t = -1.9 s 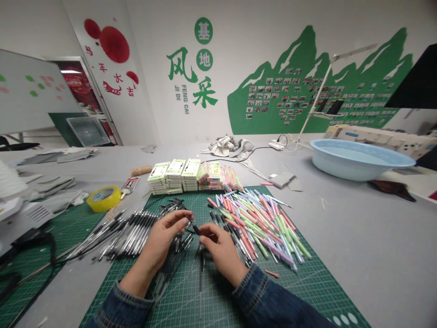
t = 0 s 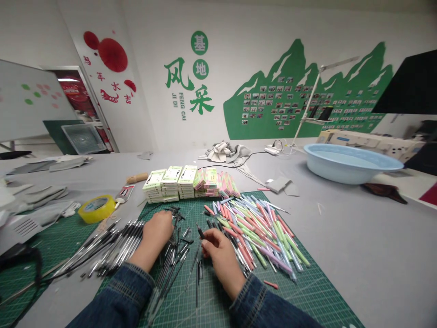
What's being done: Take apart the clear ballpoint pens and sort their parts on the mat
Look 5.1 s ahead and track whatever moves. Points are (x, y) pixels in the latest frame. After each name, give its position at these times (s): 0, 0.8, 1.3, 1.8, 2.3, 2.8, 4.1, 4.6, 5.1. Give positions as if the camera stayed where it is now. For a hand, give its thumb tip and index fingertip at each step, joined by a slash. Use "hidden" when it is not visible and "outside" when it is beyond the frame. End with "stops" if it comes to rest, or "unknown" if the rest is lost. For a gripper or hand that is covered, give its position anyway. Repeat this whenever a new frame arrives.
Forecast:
clear pen with black grip: (202, 236) (198, 242) (198, 243) (195, 245) (195, 247) (195, 247) (191, 249) (188, 246) (175, 224)
left hand: (170, 221)/(171, 223) (189, 227)/(189, 223) (191, 232)/(193, 228) (189, 231)/(192, 228) (187, 231)/(193, 228) (186, 231)/(192, 228) (185, 230)/(189, 230) (181, 229)/(185, 228) (176, 224)/(183, 218)
right hand: (204, 242)/(202, 240) (200, 248)/(198, 245) (194, 252)/(200, 244) (195, 245)/(192, 251) (196, 244)/(190, 254) (196, 244)/(192, 254) (194, 247)/(190, 252) (190, 252)/(188, 257) (194, 244)/(191, 246)

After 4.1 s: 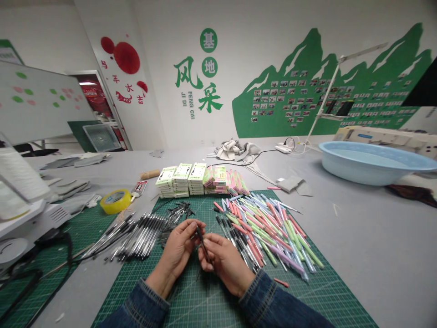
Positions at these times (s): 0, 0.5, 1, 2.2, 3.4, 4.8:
clear pen with black grip: (202, 241) (199, 239) (187, 217) (128, 223) hidden hidden
left hand: (196, 224)/(200, 224) (193, 222)/(196, 222) (188, 217)/(194, 213) (133, 224)/(135, 223) (212, 277)/(216, 267) (186, 228)/(198, 239)
right hand: (206, 240)/(202, 245) (202, 244)/(200, 249) (205, 237)/(202, 239) (209, 238)/(208, 238) stops

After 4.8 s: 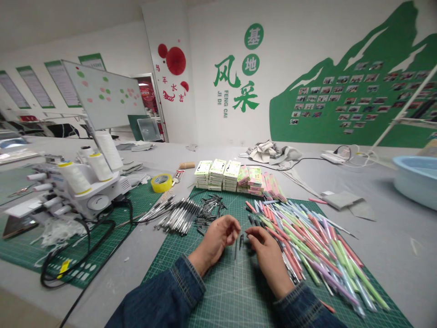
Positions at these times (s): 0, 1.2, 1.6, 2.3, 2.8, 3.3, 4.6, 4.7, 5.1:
left hand: (229, 217)/(238, 230) (202, 209)/(230, 220) (206, 211)/(233, 224) (194, 197)/(210, 203) (219, 218)/(219, 219) (213, 228)/(212, 229) (222, 224)/(221, 228) (223, 224)/(222, 228) (227, 223)/(225, 228)
right hand: (249, 235)/(247, 233) (251, 234)/(247, 233) (252, 234)/(247, 232) (258, 232)/(251, 228) (259, 233)/(252, 228) (257, 233)/(250, 230) (255, 235)/(248, 232) stops

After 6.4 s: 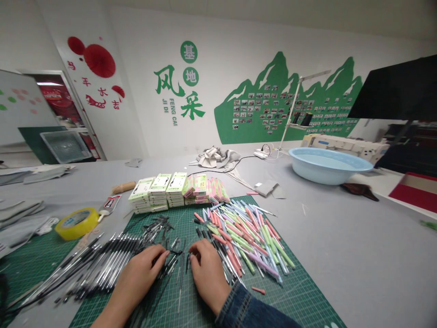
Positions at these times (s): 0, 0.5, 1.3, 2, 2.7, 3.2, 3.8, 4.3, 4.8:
clear pen with black grip: hidden hidden hidden hidden hidden hidden (203, 247) (200, 249) (187, 249)
left hand: (168, 253)/(168, 258) (169, 254)/(168, 259) (168, 254)/(167, 259) (159, 260)/(161, 260) (163, 261)/(164, 261) (163, 261)/(164, 261) (154, 282)/(155, 284) (155, 281)/(157, 283) (151, 246)/(148, 250)
right hand: (197, 257)/(190, 255) (197, 257)/(190, 255) (195, 262)/(187, 257) (202, 254)/(192, 250) (211, 243)/(203, 238) (209, 246)/(205, 246) (203, 247)/(201, 248) (201, 250)/(195, 244) (193, 257)/(190, 259)

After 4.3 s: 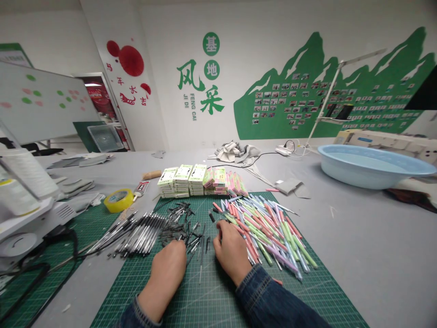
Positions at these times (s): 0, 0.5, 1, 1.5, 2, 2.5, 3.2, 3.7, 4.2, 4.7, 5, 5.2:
clear pen with black grip: (220, 233) (209, 232) (204, 234) (201, 236) (209, 231) (210, 229) (211, 228) (212, 227) (211, 229) stops
thin pen refill: hidden (175, 226) (175, 216) (185, 224) hidden hidden hidden hidden hidden hidden hidden hidden
left hand: (181, 254)/(183, 256) (179, 224)/(177, 227) (172, 209)/(169, 210) (179, 214)/(178, 213) (180, 229)/(181, 229) (177, 225)/(179, 226) (183, 209)/(184, 209) (183, 209)/(182, 211) (183, 209)/(184, 212) (188, 210)/(188, 211) (192, 210)/(190, 209) (193, 218)/(193, 213)
right hand: (222, 235)/(216, 229) (214, 239)/(211, 240) (212, 243)/(208, 244) (210, 246)/(202, 241) (209, 239)/(206, 236) (211, 236)/(209, 234) (212, 237)/(210, 233) (212, 236)/(210, 233) (211, 237)/(210, 234) (212, 237)/(210, 234) (212, 237)/(210, 235) (210, 236)/(207, 237)

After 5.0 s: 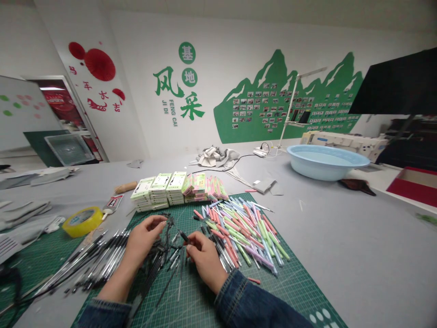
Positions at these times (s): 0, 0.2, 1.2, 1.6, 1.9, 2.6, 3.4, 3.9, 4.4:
clear pen with black grip: (188, 241) (185, 241) (180, 249) (177, 252) (176, 250) (176, 251) (177, 249) (176, 239) (101, 242)
small metal pen tip: (167, 220) (167, 228) (171, 243) hidden hidden hidden hidden hidden hidden
left hand: (167, 222)/(167, 221) (168, 231)/(169, 225) (171, 242)/(174, 239) (173, 240)/(173, 232) (170, 238)/(171, 240) (171, 240)/(175, 238) (175, 242)/(183, 238) (177, 241)/(183, 229) (102, 246)/(102, 243)
right hand: (189, 248)/(186, 247) (186, 247)/(183, 249) (182, 253)/(182, 255) (177, 255)/(179, 259) (175, 254)/(178, 261) (177, 250)/(174, 261) (178, 250)/(174, 252) (177, 248)/(174, 256) (185, 243)/(185, 245)

